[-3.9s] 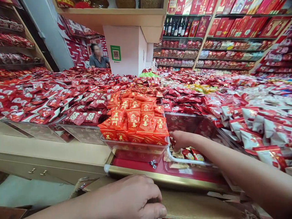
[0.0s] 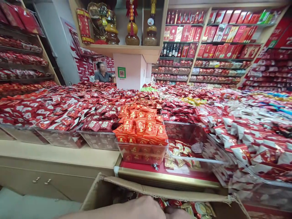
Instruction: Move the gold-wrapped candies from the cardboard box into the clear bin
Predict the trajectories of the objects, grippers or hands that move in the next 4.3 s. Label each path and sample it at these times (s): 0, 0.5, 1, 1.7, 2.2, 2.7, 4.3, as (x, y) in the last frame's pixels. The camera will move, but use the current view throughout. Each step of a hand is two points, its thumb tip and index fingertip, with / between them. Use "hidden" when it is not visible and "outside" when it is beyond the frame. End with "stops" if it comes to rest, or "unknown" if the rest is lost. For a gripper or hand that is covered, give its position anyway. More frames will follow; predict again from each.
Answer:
red and gold wrapped candy: hidden (177, 167) (175, 169) (173, 171) hidden hidden hidden
red and gold wrapped candy: hidden (161, 151) (155, 154) (159, 170) (163, 179) hidden (164, 180)
left hand: outside (169, 158)/(170, 150) (167, 157)/(160, 156) (174, 176)/(164, 173) (178, 189)/(166, 187) unknown

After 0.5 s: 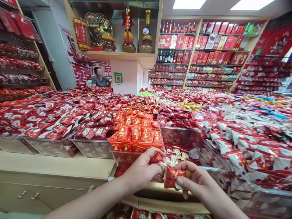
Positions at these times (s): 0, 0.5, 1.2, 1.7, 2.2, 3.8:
red and gold wrapped candy: (174, 178) (173, 180) (170, 183) hidden hidden hidden
red and gold wrapped candy: (157, 160) (151, 164) (156, 181) (160, 192) hidden (162, 192)
left hand: (166, 168)/(167, 159) (163, 167)/(157, 165) (171, 188)/(161, 184) (176, 203)/(164, 200) unknown

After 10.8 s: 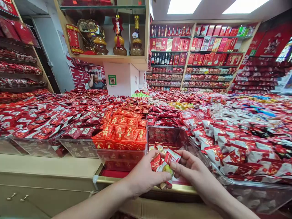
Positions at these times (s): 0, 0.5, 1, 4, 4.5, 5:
red and gold wrapped candy: (171, 161) (169, 141) hidden hidden hidden hidden
red and gold wrapped candy: (158, 166) (161, 200) hidden hidden hidden hidden
left hand: (175, 177)/(168, 159) (159, 208)/(170, 196) (161, 211)/(172, 201) (170, 214)/(175, 212) (168, 217)/(174, 214) (166, 170)/(183, 173)
right hand: (172, 160)/(171, 153) (167, 137)/(167, 132) unknown

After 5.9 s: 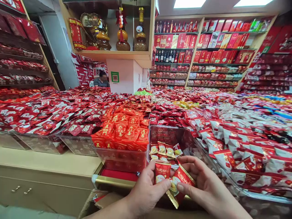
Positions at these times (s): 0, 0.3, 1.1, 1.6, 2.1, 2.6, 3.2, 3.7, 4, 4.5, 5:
red and gold wrapped candy: (180, 184) (178, 186) (180, 174) hidden hidden hidden hidden hidden hidden hidden hidden
red and gold wrapped candy: (162, 173) (159, 173) (161, 181) (163, 182) (166, 184) (169, 185) (176, 190) (164, 136) hidden hidden hidden
left hand: (175, 180)/(171, 165) (174, 183)/(171, 165) (178, 186)/(175, 180) unknown
right hand: (179, 183)/(180, 163) (183, 200)/(176, 166) (184, 178)/(180, 172) unknown

